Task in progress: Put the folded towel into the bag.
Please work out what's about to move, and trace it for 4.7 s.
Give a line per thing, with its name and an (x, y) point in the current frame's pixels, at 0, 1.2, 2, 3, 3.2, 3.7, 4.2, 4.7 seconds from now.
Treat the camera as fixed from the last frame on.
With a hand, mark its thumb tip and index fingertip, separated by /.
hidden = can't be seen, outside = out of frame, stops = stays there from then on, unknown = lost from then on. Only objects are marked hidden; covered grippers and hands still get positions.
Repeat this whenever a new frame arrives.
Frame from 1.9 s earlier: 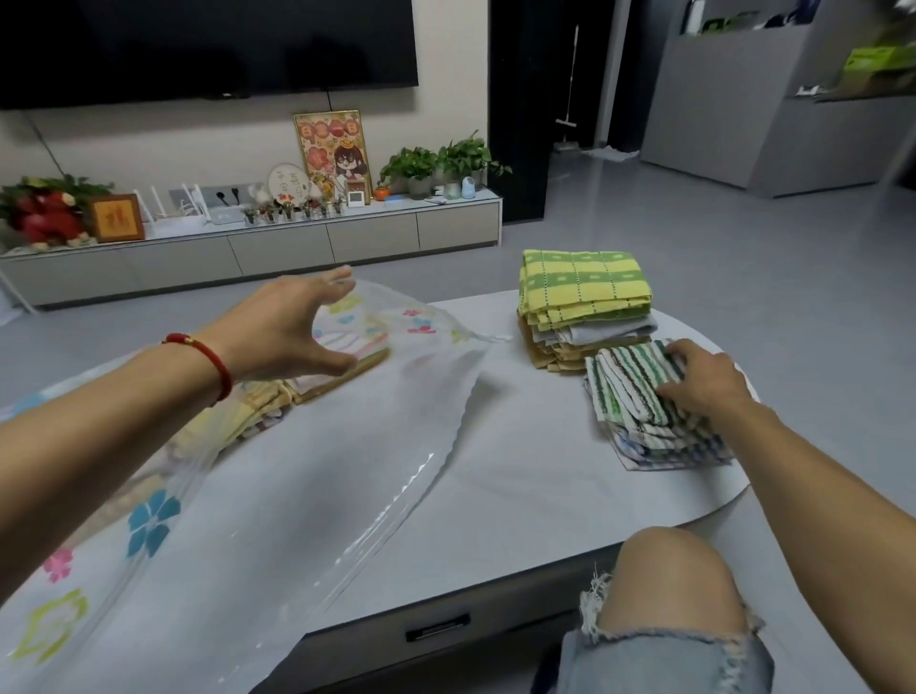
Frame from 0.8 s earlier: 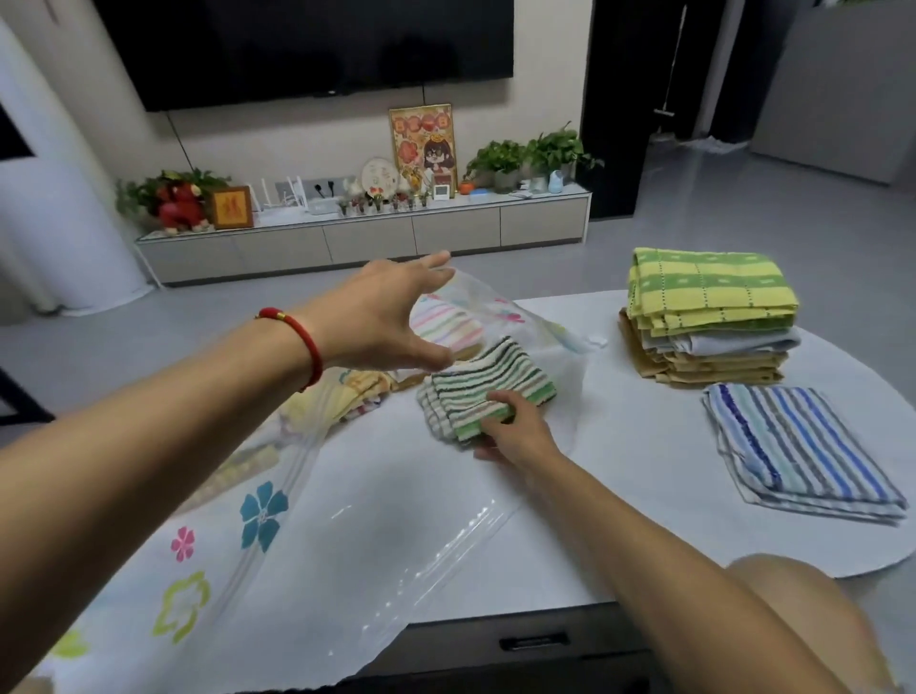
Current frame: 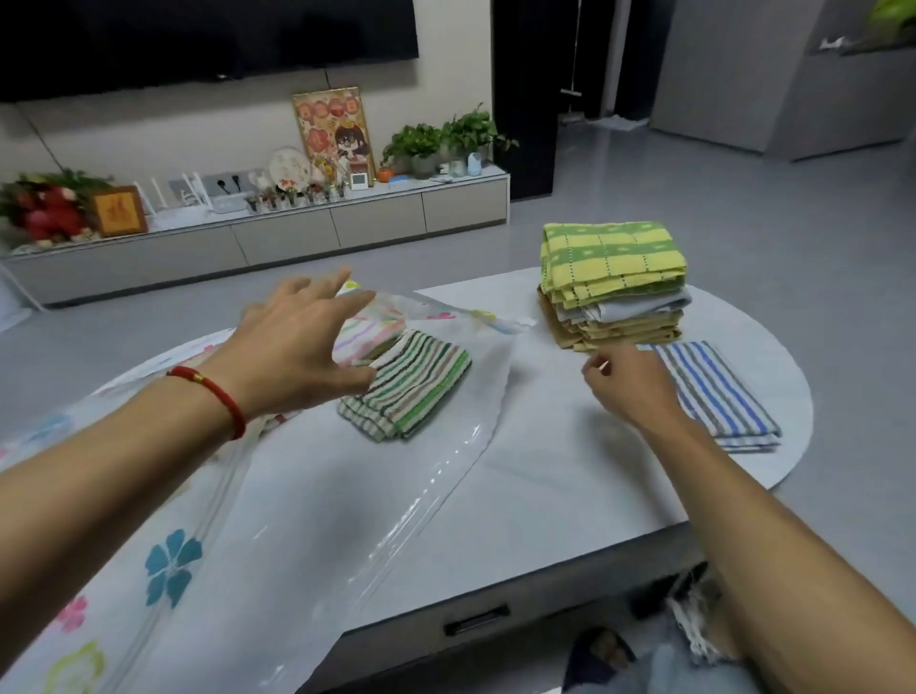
clear floral plastic bag: (250, 479) (211, 474) (224, 463) (254, 425) (223, 443) (234, 430) (231, 433) (195, 479)
blue and white striped towel: (711, 393) (394, 361) (412, 372) stops
yellow-green checked towel: (611, 253) (611, 253) (611, 253) (601, 261) (609, 264) (610, 291) (611, 290) (556, 460)
left hand: (380, 371)/(375, 281) (369, 371)/(361, 262) (395, 374)/(389, 292) (380, 358)/(374, 304) (378, 364)/(371, 310) (380, 359)/(370, 297) (373, 351)/(367, 286) (366, 378)/(368, 323)
right hand: (597, 370)/(589, 375) (410, 363)/(406, 341) (462, 367)/(458, 371) (617, 256)/(634, 215) (631, 268)/(628, 235) (630, 314)/(641, 246) (610, 297)/(602, 226) (579, 443)/(592, 422)

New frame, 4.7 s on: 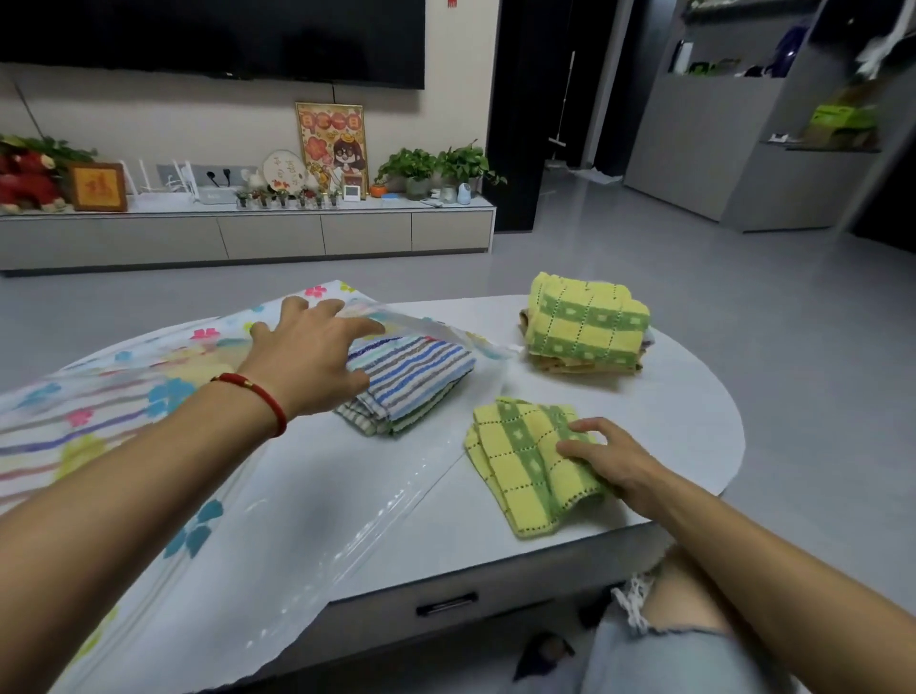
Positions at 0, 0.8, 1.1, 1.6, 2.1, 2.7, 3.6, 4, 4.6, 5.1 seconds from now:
clear floral plastic bag: (215, 444) (171, 451) (170, 461) (213, 443) (261, 394) (272, 389) (209, 405) (163, 444) (162, 453) (187, 438)
yellow-green checked towel: (532, 462) (279, 436) (279, 444) (307, 455) (307, 455) (307, 455) (307, 455) (307, 455) (307, 455) (289, 444)
yellow-green checked towel: (588, 322) (588, 322) (588, 322) (588, 322) (581, 317) (578, 310) (566, 391) (319, 479) (86, 574) (134, 573)
left hand: (380, 369)/(384, 321) (276, 344)/(289, 272) (280, 363)/(291, 286) (349, 371)/(355, 311) (367, 352)/(368, 301) (369, 349)/(373, 300) (301, 438)/(309, 380) (195, 482)/(201, 368) (123, 473)/(169, 347) (200, 450)/(226, 353)
right hand: (553, 450)/(565, 433) (293, 460)/(292, 435) (282, 475)/(281, 452) (555, 378)/(548, 381) (612, 305)/(627, 311) (600, 305)/(645, 298) (603, 372)/(569, 340) (353, 473)/(314, 425) (109, 613)/(59, 612) (281, 492)/(266, 461)

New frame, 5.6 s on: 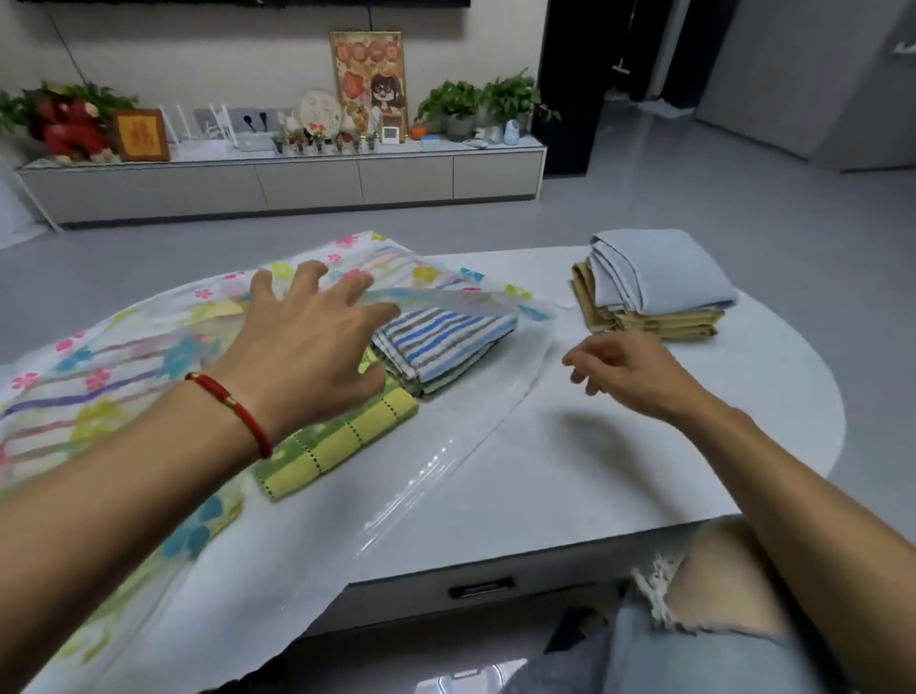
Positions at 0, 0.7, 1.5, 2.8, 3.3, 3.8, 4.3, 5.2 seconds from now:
clear floral plastic bag: (229, 393) (309, 355) (163, 420) (177, 421) (231, 386) (284, 357) (265, 368) (200, 397)
light gray towel: (661, 270) (650, 268) (586, 501) (304, 411) (329, 404) stops
yellow towel with orange lettering: (661, 318) (661, 318) (661, 318) (661, 318) (661, 318) (654, 272) (665, 289) (111, 400)
left hand: (392, 364)/(400, 304) (410, 296)/(405, 264) (311, 360)/(324, 318) (299, 325)/(312, 268) (413, 326)/(409, 250) (421, 336)/(420, 256) (365, 341)/(353, 303) (87, 432)/(112, 323)
right hand: (577, 358)/(570, 373) (671, 279)/(709, 251) (620, 439)/(586, 402) (317, 450)/(320, 410) (630, 339)/(617, 345) (675, 301)/(689, 281) (675, 290)/(657, 262) (140, 437)/(149, 383)

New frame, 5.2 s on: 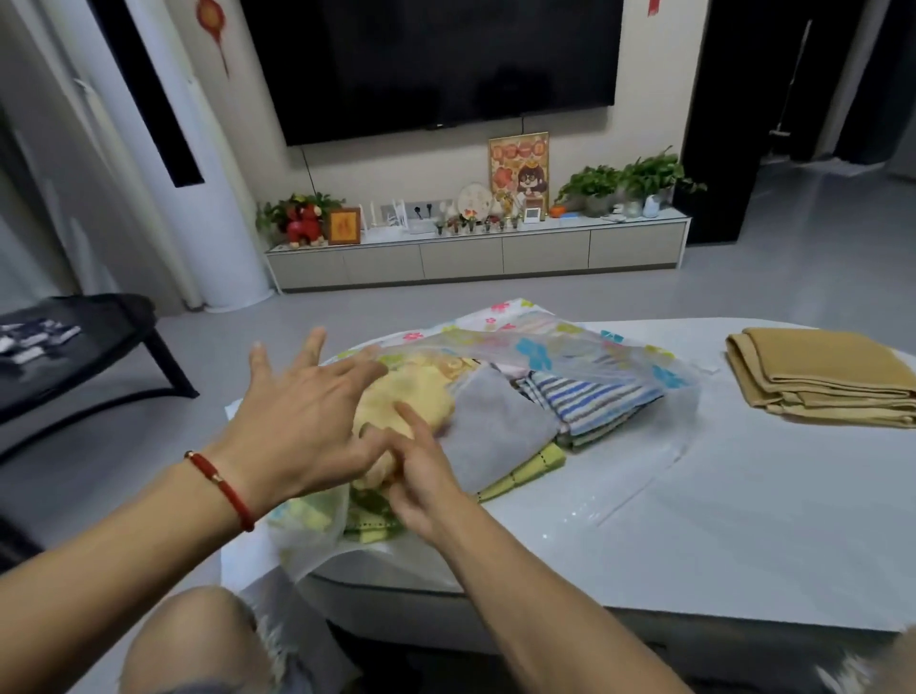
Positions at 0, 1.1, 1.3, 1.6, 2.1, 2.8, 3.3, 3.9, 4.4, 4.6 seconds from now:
clear floral plastic bag: (437, 415) (441, 419) (428, 414) (469, 403) (513, 389) (463, 395) (436, 412) (439, 411) (492, 388) (517, 381)
light gray towel: (494, 426) (491, 422) (508, 439) stops
yellow towel with orange lettering: (401, 408) (408, 435) stops
mustard brown towel: (823, 368) (823, 368) (823, 368) (823, 368) (815, 359) (818, 446) (513, 399) (522, 385) stops
yellow towel with SD logo: (837, 416) (837, 416) (837, 416) (837, 416) (837, 416) (837, 416) (837, 416) (837, 416) (837, 416) (809, 376)
left hand: (383, 427)/(388, 361) (457, 448)/(465, 386) (530, 434)/(531, 379) (585, 411)/(589, 370) (590, 364)/(575, 344) (533, 414)/(540, 356) (486, 352)/(485, 277) (523, 379)/(527, 309) (594, 391)/(595, 358) (603, 384)/(590, 358)
right hand: (375, 442)/(381, 405) (487, 451)/(484, 434) (616, 466)/(605, 464) (827, 393)/(826, 391) (839, 373)/(897, 374) (875, 424)/(854, 403) (568, 397)/(548, 362) (592, 423)/(587, 413) (864, 397)/(861, 375) (850, 390)/(881, 384)

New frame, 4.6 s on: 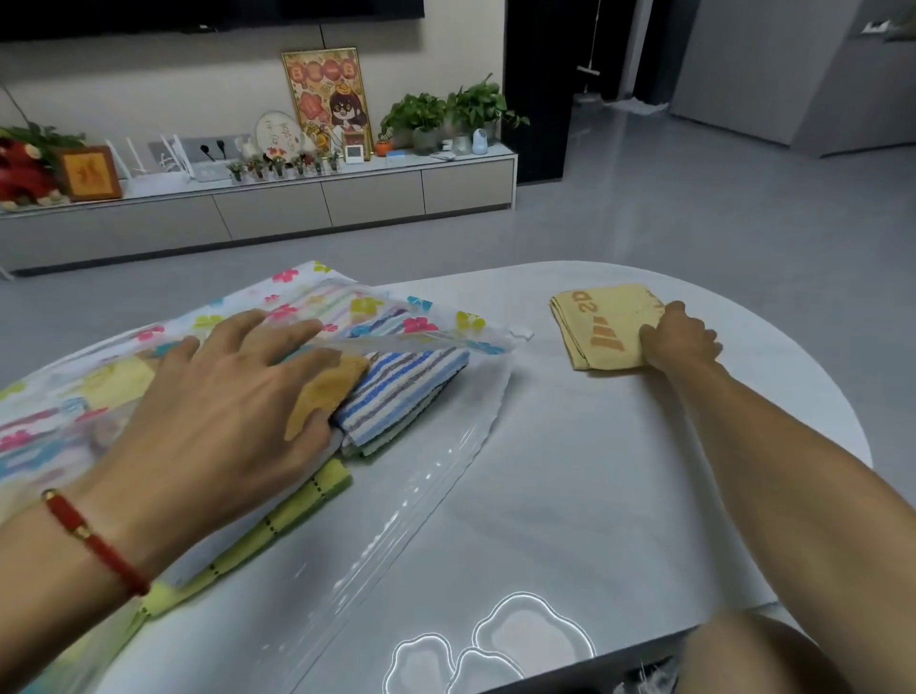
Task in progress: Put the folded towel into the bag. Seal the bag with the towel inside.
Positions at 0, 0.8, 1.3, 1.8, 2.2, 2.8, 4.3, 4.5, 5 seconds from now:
clear floral plastic bag: (179, 436) outside outside (18, 540) (118, 502) (162, 473) (206, 459) (206, 463) (205, 468)
yellow towel with SD logo: (611, 326) outside (80, 489) (131, 422) stops
left hand: (332, 411)/(336, 360) (34, 578)/(68, 474) outside (117, 633)/(136, 503) (230, 679)/(234, 594) (137, 691)/outside (549, 517)/(531, 528) (563, 532)/(542, 530) (421, 556)/(413, 528)
right hand: (648, 332)/(673, 320) (551, 576)/(488, 498) (64, 574)/(66, 524) (411, 421)/(416, 373) (483, 418)/(414, 386) (534, 448)/(526, 431) (568, 481)/(578, 523) (572, 504)/(587, 532) (592, 483)/(618, 519)

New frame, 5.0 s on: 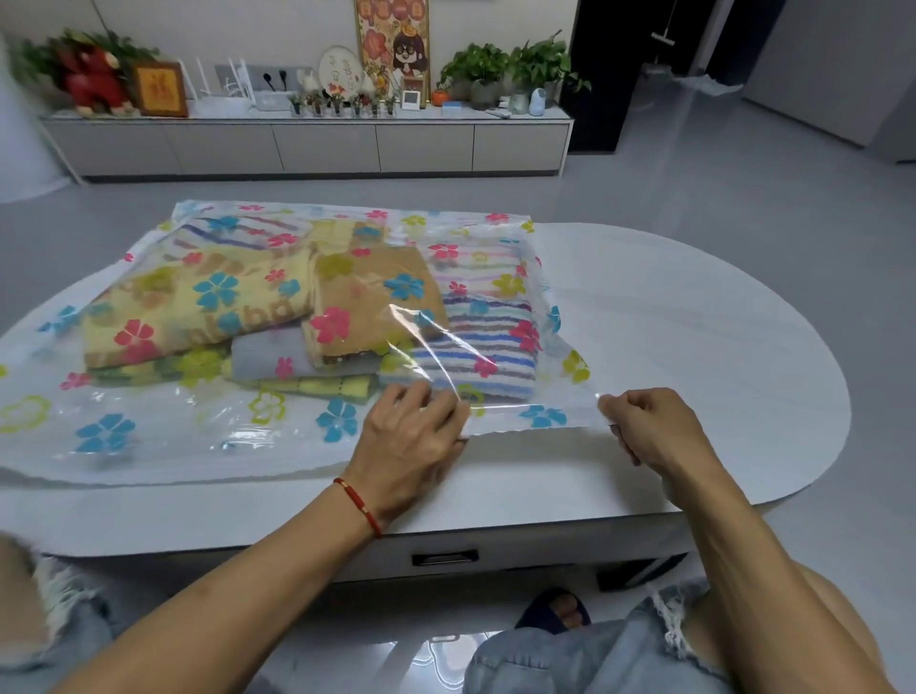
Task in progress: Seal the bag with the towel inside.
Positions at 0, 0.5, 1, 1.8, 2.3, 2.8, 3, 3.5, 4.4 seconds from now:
left hand: (459, 425)/(453, 405) (450, 424)/(442, 414) (378, 435)/(381, 424) (294, 452)/(303, 438) (415, 447)/(415, 435) (297, 456)/(290, 452) (296, 452)/(292, 450) (202, 453)/(194, 465) (19, 484)/(16, 470)
right hand: (604, 395)/(621, 424) (482, 427)/(464, 410) (492, 441)/(477, 417) (420, 446)/(423, 439) (436, 443)/(435, 435) (453, 447)/(451, 440) (361, 466)/(352, 430) (373, 461)/(337, 434) (232, 477)/(210, 460)

